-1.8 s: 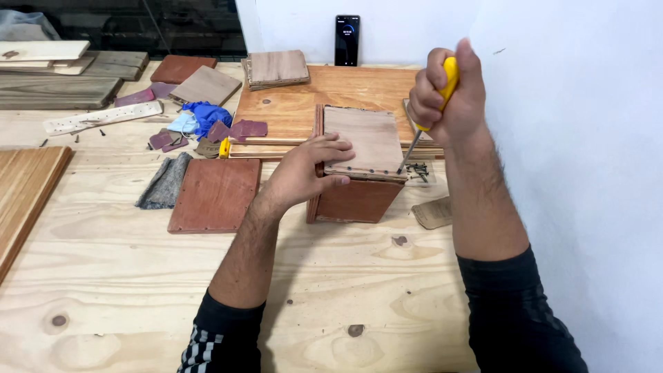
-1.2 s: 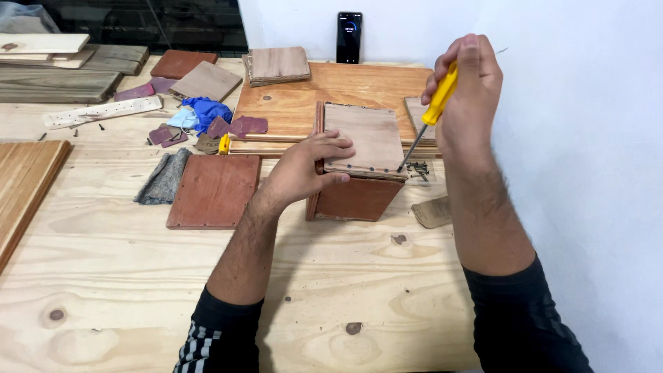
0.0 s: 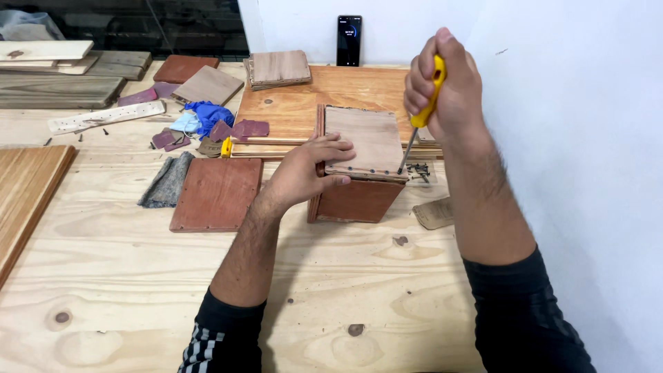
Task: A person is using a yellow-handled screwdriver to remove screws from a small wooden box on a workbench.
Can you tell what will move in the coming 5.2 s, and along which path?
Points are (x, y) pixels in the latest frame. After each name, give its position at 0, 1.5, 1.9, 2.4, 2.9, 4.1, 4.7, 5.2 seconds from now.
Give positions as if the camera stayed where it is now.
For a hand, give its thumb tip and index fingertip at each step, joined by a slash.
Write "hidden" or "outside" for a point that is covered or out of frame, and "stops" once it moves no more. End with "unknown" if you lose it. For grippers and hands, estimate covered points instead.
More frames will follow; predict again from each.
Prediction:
yellow-handled screwdriver: (422, 114) (427, 119) (425, 124) (432, 110) (440, 115) (424, 120) (417, 113) (419, 112)
right hand: (441, 35)/(430, 89) (449, 38)/(448, 86) (436, 58)/(446, 95) (441, 33)/(433, 65) (488, 47)/(472, 66) (462, 65)/(432, 100) (464, 37)/(438, 60) (446, 37)/(436, 61)

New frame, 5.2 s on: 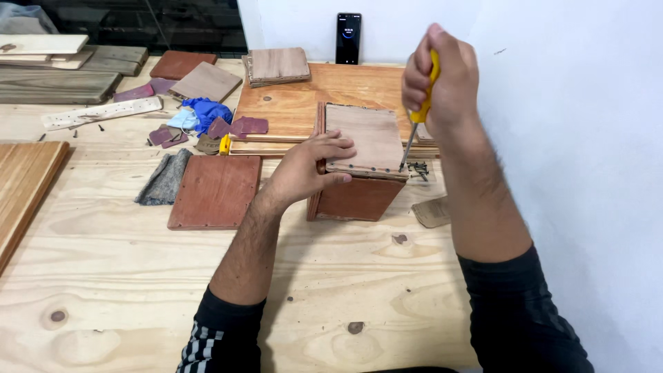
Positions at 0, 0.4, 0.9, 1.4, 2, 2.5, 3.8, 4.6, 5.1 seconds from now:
yellow-handled screwdriver: (421, 109) (431, 110) (423, 110) (431, 110) (433, 109) (434, 106) (315, 148) (453, 136) (424, 127)
left hand: (350, 181)/(354, 154) (350, 181)/(354, 153) (350, 181)/(354, 153) (351, 182)/(355, 153) (450, 125)/(449, 117) (451, 118)/(436, 102) (305, 119)/(318, 138) (372, 177)/(367, 165) (373, 180)/(373, 167)
right hand: (448, 34)/(438, 58) (470, 32)/(456, 61) (433, 41)/(443, 80) (438, 58)/(467, 55) (468, 76)/(451, 52) (456, 90)/(467, 53) (409, 152)/(419, 141) (482, 121)/(507, 90) (441, 108)/(463, 68)

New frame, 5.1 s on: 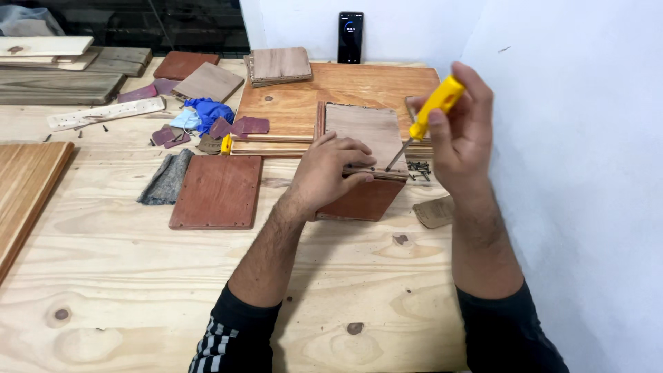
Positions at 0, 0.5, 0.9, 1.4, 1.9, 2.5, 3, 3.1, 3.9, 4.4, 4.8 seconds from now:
yellow-handled screwdriver: (423, 124) (410, 117) (416, 131) (417, 113) (414, 115) (419, 112) (418, 108) (418, 115) (414, 115) (411, 124) (411, 122)
right hand: (439, 105)/(462, 64) (426, 51)/(420, 86) (426, 88)/(439, 112) (422, 47)/(432, 90) (417, 38)/(407, 63) (458, 46)/(449, 62) (455, 43)/(438, 65) (444, 23)/(437, 83) (472, 44)/(431, 75) (425, 49)/(432, 89) (440, 31)/(435, 77)

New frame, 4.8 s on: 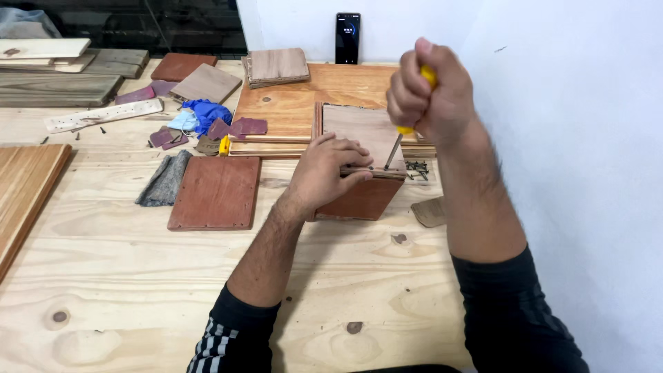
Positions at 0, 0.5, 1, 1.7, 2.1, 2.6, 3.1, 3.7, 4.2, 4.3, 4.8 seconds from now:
yellow-handled screwdriver: (409, 120) (412, 130) (416, 115) (422, 110) (424, 110) (406, 116) (409, 122) (409, 107) (416, 114) (418, 111) (413, 104)
left hand: (371, 175)/(369, 163) (372, 174)/(370, 162) (371, 173)/(370, 162) (371, 175)/(369, 163) (370, 174)/(369, 162) (371, 175)/(370, 162) (375, 174)/(374, 160) (408, 108)/(419, 103) (408, 115)/(427, 110) (413, 116)/(434, 112) (407, 105)/(413, 93)
right hand: (436, 29)/(432, 74) (431, 73)/(439, 103) (435, 62)/(441, 97) (468, 31)/(448, 57) (464, 43)/(442, 61) (448, 39)/(424, 66) (426, 52)/(429, 92) (414, 51)/(415, 61) (436, 78)/(424, 55) (431, 84)/(417, 61) (428, 71)/(432, 44)

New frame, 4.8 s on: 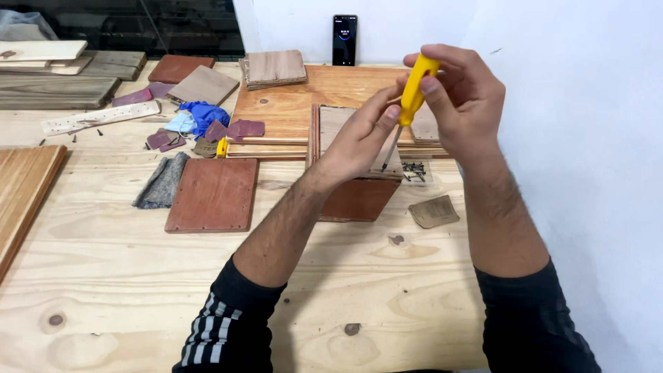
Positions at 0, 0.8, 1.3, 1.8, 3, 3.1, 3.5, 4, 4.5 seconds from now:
yellow-handled screwdriver: (408, 108) (409, 115) (414, 109) (421, 108) (415, 109) (418, 104) (397, 109) (303, 112) (384, 147)
left hand: (402, 109)/(408, 97) (408, 121)/(429, 107) (413, 118)/(427, 94) (413, 116)/(432, 99) (428, 128)/(404, 117) (419, 115)/(429, 94) (413, 132)/(394, 108) (318, 117)/(297, 107) (388, 160)/(372, 125)
right hand: (422, 76)/(426, 50) (420, 93)/(416, 68) (423, 87)/(434, 57) (438, 89)/(447, 59) (420, 83)/(447, 66) (435, 84)/(445, 60) (399, 169)/(396, 143) (409, 142)/(406, 139) (404, 158)/(413, 104)

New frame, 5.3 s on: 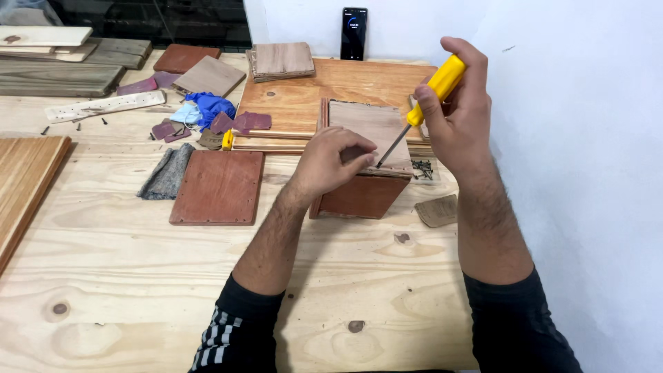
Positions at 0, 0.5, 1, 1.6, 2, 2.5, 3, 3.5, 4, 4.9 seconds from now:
yellow-handled screwdriver: (420, 111) (418, 106) (407, 107) (400, 106) (411, 106) (413, 104) (404, 101) (407, 103) (411, 101) (413, 101)
left hand: (375, 158)/(374, 150) (373, 156)/(372, 150) (375, 131)/(381, 126) (401, 107)/(411, 90) (425, 119)/(412, 102) (418, 116)/(400, 97) (414, 110)/(398, 106) (400, 99)/(404, 85) (403, 100)/(425, 101) (403, 95)/(427, 97)
right hand: (423, 84)/(446, 45) (440, 43)/(436, 56) (437, 38)/(436, 43) (408, 69)/(417, 45) (412, 74)/(439, 56) (415, 73)/(446, 49) (411, 79)/(427, 46) (427, 81)/(431, 40) (421, 72)/(431, 42) (439, 69)/(430, 35)

